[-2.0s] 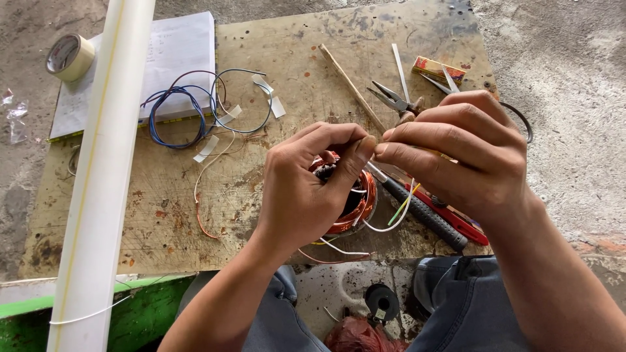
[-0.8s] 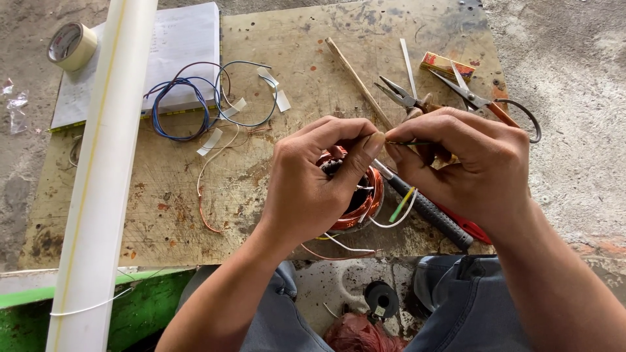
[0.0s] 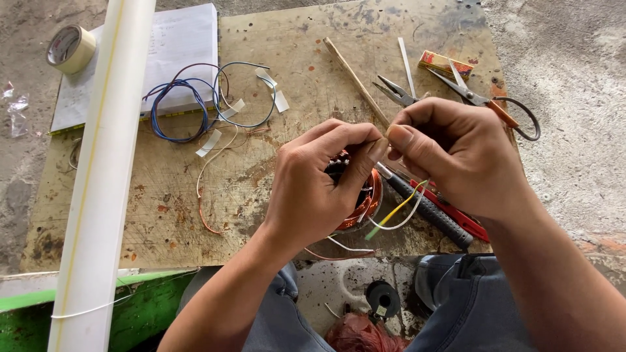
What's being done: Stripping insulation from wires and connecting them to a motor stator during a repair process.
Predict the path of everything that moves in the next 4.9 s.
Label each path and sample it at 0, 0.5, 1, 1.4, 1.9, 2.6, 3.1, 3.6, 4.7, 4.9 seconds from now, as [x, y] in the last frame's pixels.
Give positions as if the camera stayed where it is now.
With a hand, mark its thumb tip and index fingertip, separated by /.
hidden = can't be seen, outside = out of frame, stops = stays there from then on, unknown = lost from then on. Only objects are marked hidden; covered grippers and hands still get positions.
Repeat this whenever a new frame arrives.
yellow-green wire: [406, 200] [415, 198] [423, 152] [406, 186] [437, 151] [397, 184] [397, 184] [396, 205] [393, 186] [404, 201]
right hand: [392, 135]/[388, 139] [384, 149]/[385, 139] [377, 165]/[400, 136] [391, 142]/[386, 142] [390, 148]/[410, 124] [386, 148]/[388, 136] [389, 144]/[399, 123] [389, 156]/[385, 144] [393, 152]/[389, 141] [390, 147]/[391, 142]

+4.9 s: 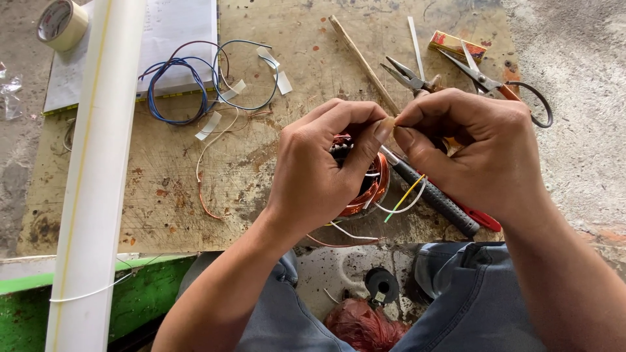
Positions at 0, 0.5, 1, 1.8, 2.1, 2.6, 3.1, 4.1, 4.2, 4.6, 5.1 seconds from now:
yellow-green wire: [413, 188] [453, 146] [413, 192] [409, 175] [436, 145] [438, 198] [420, 180] [453, 206] [436, 192] [427, 185] [425, 180]
right hand: [399, 132]/[401, 126] [401, 126]/[418, 119] [400, 134]/[393, 134] [401, 121]/[397, 126] [393, 133]/[408, 118] [400, 128]/[396, 126] [389, 131]/[403, 119] [407, 114]/[397, 147] [406, 120]/[405, 105] [389, 118]/[397, 115] [390, 119]/[400, 116]

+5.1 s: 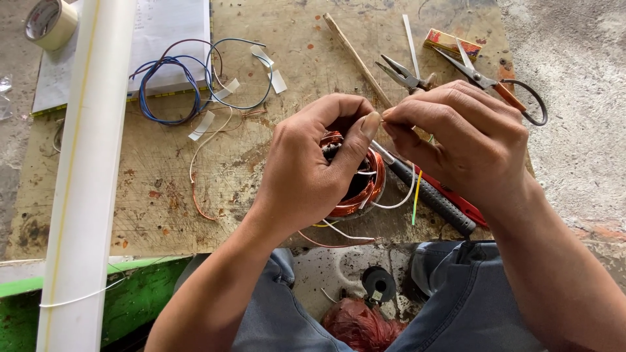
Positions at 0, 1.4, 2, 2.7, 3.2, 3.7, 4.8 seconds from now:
yellow-green wire: [420, 181] [429, 184] [470, 208] [405, 143] [420, 164] [413, 185] [422, 189]
needle-nose pliers with orange handles: [411, 81] [411, 81] [411, 81] [411, 81] [445, 37] [425, 119] [414, 125]
left hand: [375, 122]/[375, 123] [377, 126]/[376, 125] [378, 126]/[376, 127] [360, 120]/[362, 123] [360, 129]/[366, 123] [345, 139]/[355, 140] [349, 134]/[363, 131]
right hand: [384, 119]/[394, 116] [384, 127]/[392, 119] [383, 129]/[389, 117] [442, 120]/[462, 105] [448, 73]/[446, 62] [411, 153]/[480, 116] [403, 161]/[466, 129]

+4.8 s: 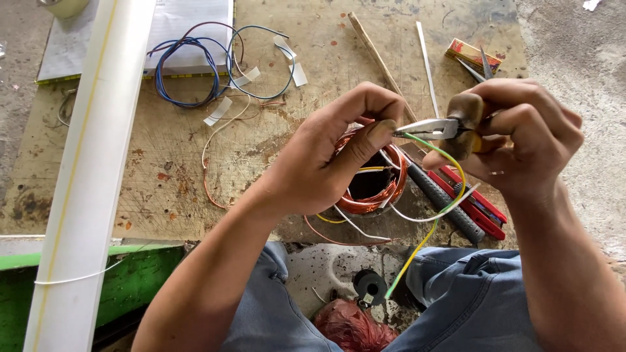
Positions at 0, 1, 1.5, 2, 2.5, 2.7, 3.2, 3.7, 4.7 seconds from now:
yellow-green wire: [460, 191] [502, 130] [470, 141] [473, 187] [464, 199] [466, 199] [467, 198] [467, 191] [513, 204]
needle-nose pliers with orange handles: [448, 128] [441, 145] [451, 103] [431, 102] stops
left hand: [390, 130]/[402, 129] [392, 120]/[394, 117] [394, 118]/[395, 115] [426, 140]/[424, 132] [434, 145]/[434, 135] [434, 144]/[433, 137] [436, 144]/[434, 138] [427, 145]/[429, 134] [315, 176]/[299, 163]
right hand: [425, 164]/[491, 138] [455, 186]/[441, 178] [452, 137]/[479, 131] [441, 142]/[438, 126] [438, 151]/[441, 143] [435, 150]/[441, 143] [437, 153]/[443, 143] [437, 153]/[438, 142] [488, 91]/[488, 74]

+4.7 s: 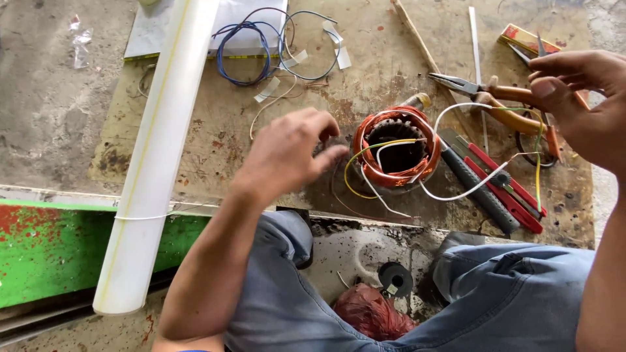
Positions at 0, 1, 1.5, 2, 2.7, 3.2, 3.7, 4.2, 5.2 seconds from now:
needle-nose pliers with orange handles: [469, 88] [469, 88] [470, 91] outside [470, 71] stops
coiled blue wire: [243, 55] [243, 55] [243, 55] [257, 40] [272, 67] [268, 57] stops
short brown wire: hidden hidden hidden hidden hidden hidden [602, 14] [558, 60] [450, 176]
left hand: [347, 155]/[334, 142] [321, 110]/[319, 106] [222, 79]/[223, 64] [238, 53]/[239, 48] [258, 67]/[249, 43] [353, 102]/[357, 81] [360, 92]/[367, 67] [420, 40]/[437, 30] [443, 173]/[437, 173]
right hand: [534, 80]/[536, 63] [533, 86]/[549, 65] [509, 110]/[518, 93] outside [535, 88]/[558, 54] [496, 166]/[482, 148] [577, 58]/[581, 54] [490, 95]/[488, 86] [465, 182]/[464, 172]

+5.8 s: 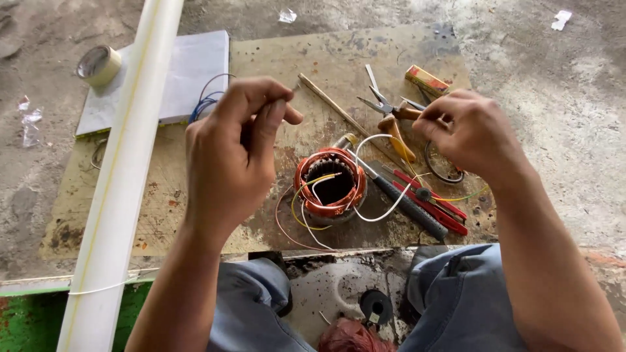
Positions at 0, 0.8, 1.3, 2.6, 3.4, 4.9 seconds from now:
scissors with orange-wrapped handles: [426, 110] [431, 120] [440, 110] [359, 130] [362, 129] [490, 52]
short brown wire: [294, 90] [283, 122] [291, 117] [344, 118] [342, 118] [330, 97]
left hand: [281, 105]/[286, 96] [292, 125]/[298, 113] [295, 121]/[299, 110] [338, 130]/[330, 119] [333, 131]/[328, 118] [374, 79]/[307, 120]
right hand: [420, 131]/[424, 123] [436, 152]/[475, 122] [469, 131]/[479, 109] [381, 178]/[398, 148] [380, 176]/[398, 139] [466, 100]/[449, 100]

